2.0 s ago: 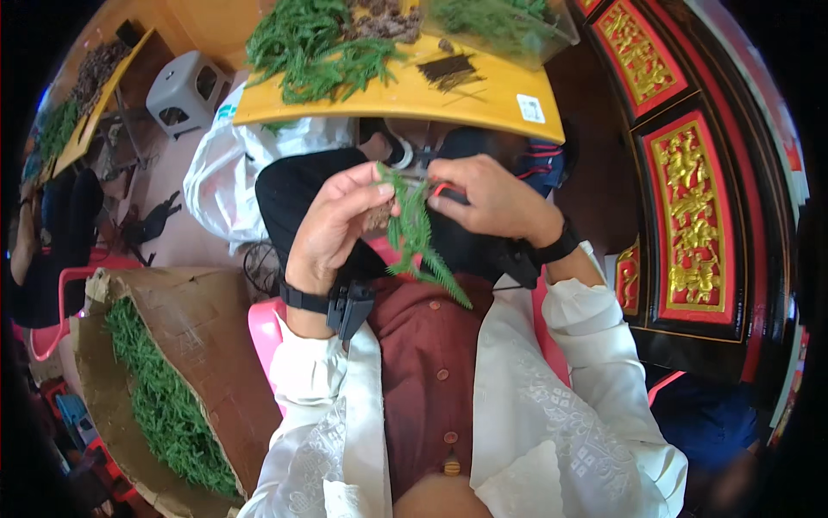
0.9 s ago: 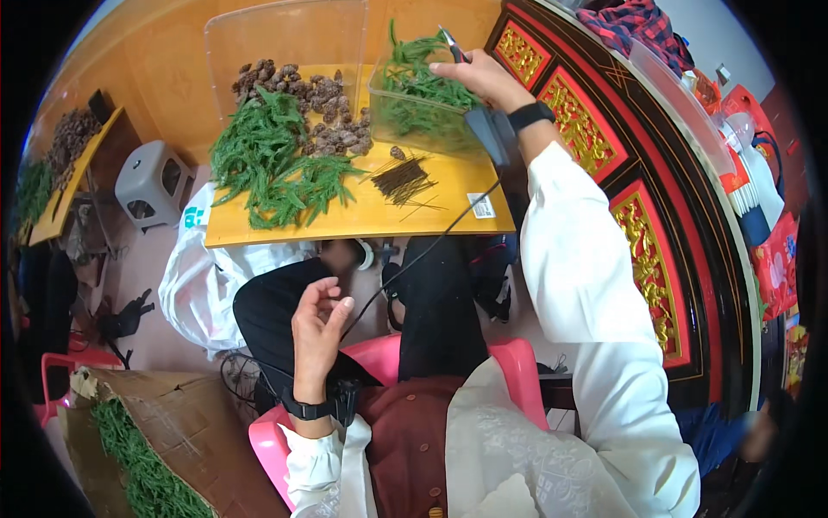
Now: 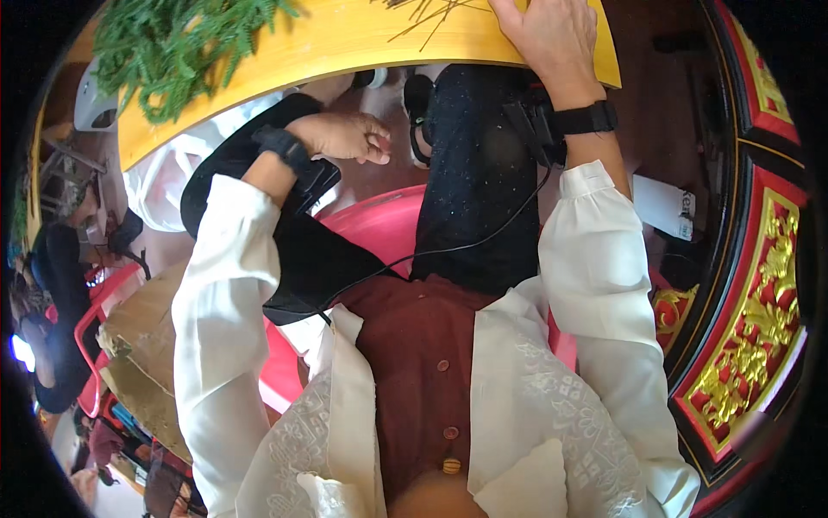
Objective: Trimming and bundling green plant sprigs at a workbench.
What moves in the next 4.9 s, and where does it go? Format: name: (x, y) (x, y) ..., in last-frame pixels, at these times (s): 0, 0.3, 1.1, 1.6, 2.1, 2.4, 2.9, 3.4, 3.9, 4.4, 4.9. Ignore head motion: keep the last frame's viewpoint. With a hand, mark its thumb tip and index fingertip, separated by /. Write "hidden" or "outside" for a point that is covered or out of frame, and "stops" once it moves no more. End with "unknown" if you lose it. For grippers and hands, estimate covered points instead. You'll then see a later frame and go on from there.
small brown pine cone: outside outside outside outside outside outside outside outside (255, 145) (290, 340) (323, 329)
thin brown wire: hidden hidden hidden hidden hidden hidden hidden hidden hidden (335, 350) (356, 303)
left hand: (388, 158)/(388, 149) (354, 156)/(349, 149) (347, 203)/(345, 199) (358, 168)/(355, 166) (355, 139)/(367, 134) (359, 131)/(347, 134) outside outside (253, 157)/(248, 100) (311, 331)/(267, 272) (335, 320)/(292, 265)
right hand: outside (544, 10)/outside (537, 80)/(532, 35) (527, 78)/(526, 47) (443, 92)/(457, 77) (379, 138)/(382, 118) (438, 85)/(434, 68) (457, 74)/(464, 71) (429, 17)/(435, 11) (385, 344)/(380, 363) (395, 303)/(395, 309)

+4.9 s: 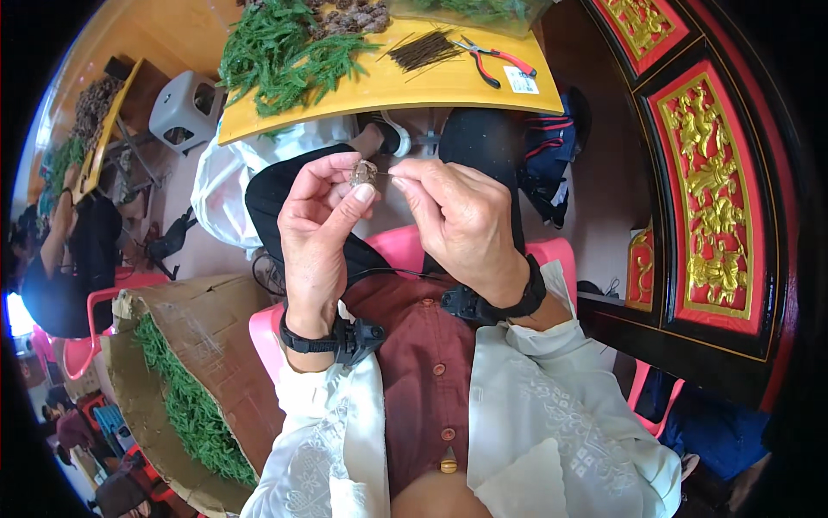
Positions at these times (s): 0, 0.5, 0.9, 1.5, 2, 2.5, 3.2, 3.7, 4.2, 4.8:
small brown pine cone: (365, 174) (360, 173) (377, 180) (379, 180) (377, 182) (380, 185) (398, 199) (406, 206) (408, 205) (394, 199)
thin brown wire: (384, 174) (378, 177) (391, 179) (388, 181) (366, 179) (372, 176) (390, 207) (408, 197) (410, 191) (393, 173)
left hand: (369, 191)/(353, 158) (366, 190)/(348, 159) (383, 195)/(366, 166) (353, 181)/(359, 167) (343, 181)/(356, 170) (355, 180)/(366, 165) (398, 214)/(389, 186) (388, 215)/(396, 194) (398, 199)/(395, 192) (384, 187)/(375, 165)
right hand: (405, 186)/(405, 173) (408, 190)/(403, 175) (410, 189)/(409, 175) (406, 183)/(409, 175) (410, 177)/(405, 172) (417, 173)/(405, 166) (416, 181)/(415, 175) (426, 181)/(424, 178) (432, 178)/(430, 159) (407, 173)/(402, 170)

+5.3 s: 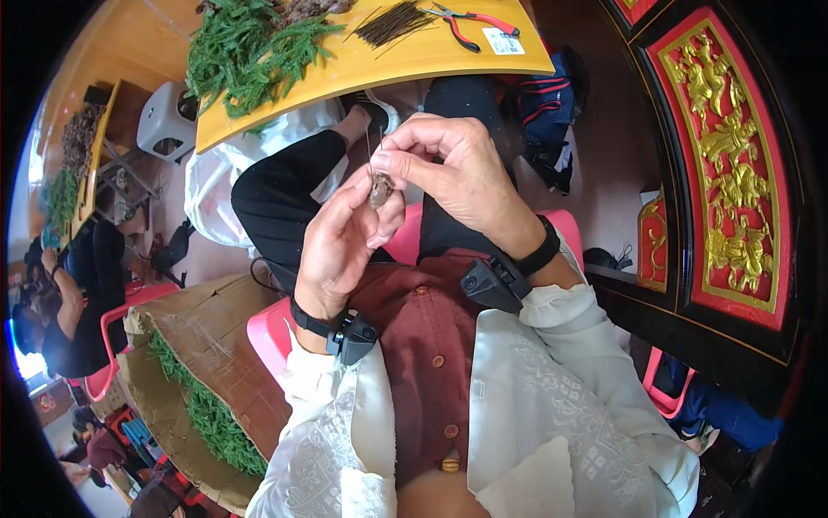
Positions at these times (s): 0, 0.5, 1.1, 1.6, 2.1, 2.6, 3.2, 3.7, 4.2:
small brown pine cone: (380, 192) (372, 191) (367, 191) (368, 187) (346, 177) (370, 185) (368, 137) (384, 142) (388, 153)
thin brown wire: (373, 162) (373, 162) (373, 177) (376, 176) (357, 171) (374, 166) (372, 127) (393, 130) (399, 134)
left hand: (365, 180)/(397, 184) (359, 180)/(376, 186) (355, 184)/(364, 191) (362, 186)/(372, 194) (336, 183)/(347, 183) (364, 169)/(378, 176) (369, 141)/(376, 147) (395, 145)/(375, 133) (308, 54)/(296, 46)
right hand: (380, 162)/(378, 163) (378, 166)/(379, 167) (381, 179)/(370, 166) (386, 175)/(377, 170) (386, 172)/(367, 152) (406, 168)/(381, 160) (384, 132)/(374, 127) (405, 127)/(398, 130) (404, 134)/(400, 137)

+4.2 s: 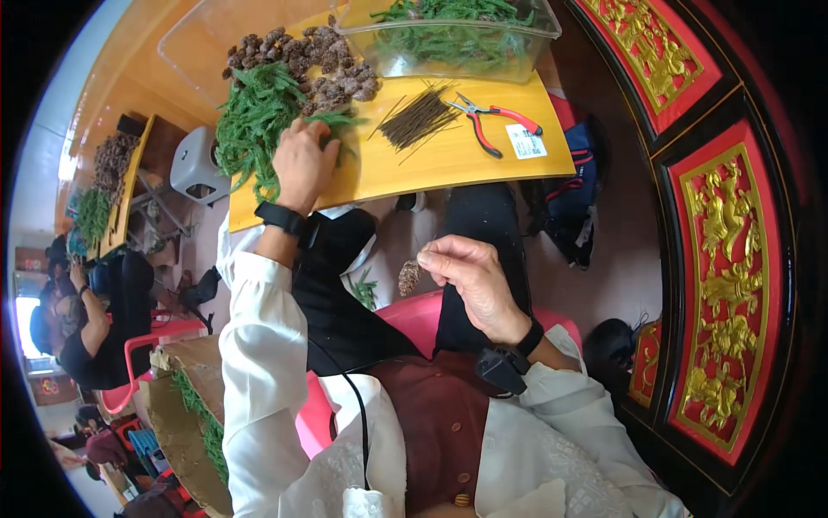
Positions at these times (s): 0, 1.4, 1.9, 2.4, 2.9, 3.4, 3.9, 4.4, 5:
small brown pine cone: (409, 276) (411, 277) (431, 381) (441, 357) (451, 332) (461, 305) (516, 199) hidden hidden
green branching sprig: (330, 123) (291, 142) (287, 237) (302, 259) (322, 260) (367, 268) (490, 176) (487, 187) (508, 179)
left hand: (335, 144)/(323, 133) (238, 153)/(260, 134) (264, 274)/(275, 248) (277, 277)/(287, 260) (280, 276)/(288, 255) (356, 296)/(358, 273) outside/(389, 512) (671, 268)/(699, 274) (665, 283)/(670, 281)
right hand: (424, 259)/(420, 259) (425, 257)/(422, 259) (443, 362)/(452, 362) unknown

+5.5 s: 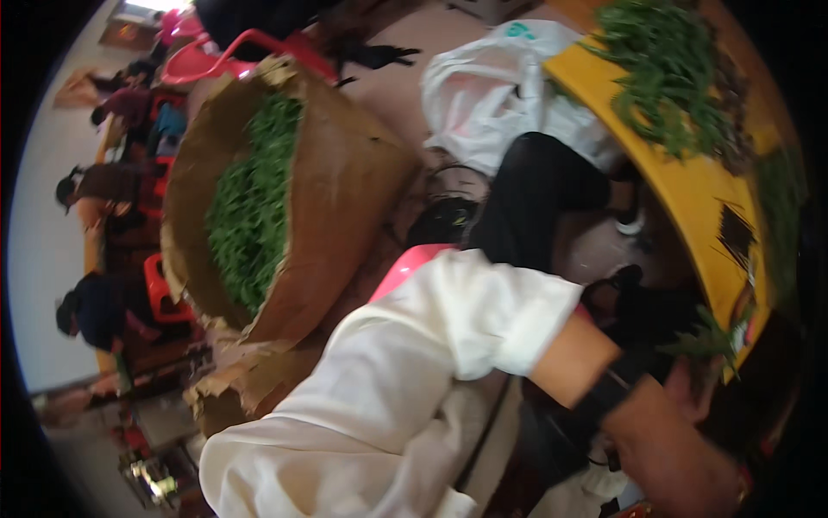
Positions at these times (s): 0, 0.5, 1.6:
small brown pine cone: hidden (663, 316) (655, 301)
green branching sprig: (708, 342) (672, 273) (648, 231)
left hand: (713, 477)/(706, 467) (682, 237)/(682, 219) (630, 223)/(637, 215)
right hand: (709, 381)/(714, 352) (689, 297)/(681, 285) (670, 293)/(669, 293)

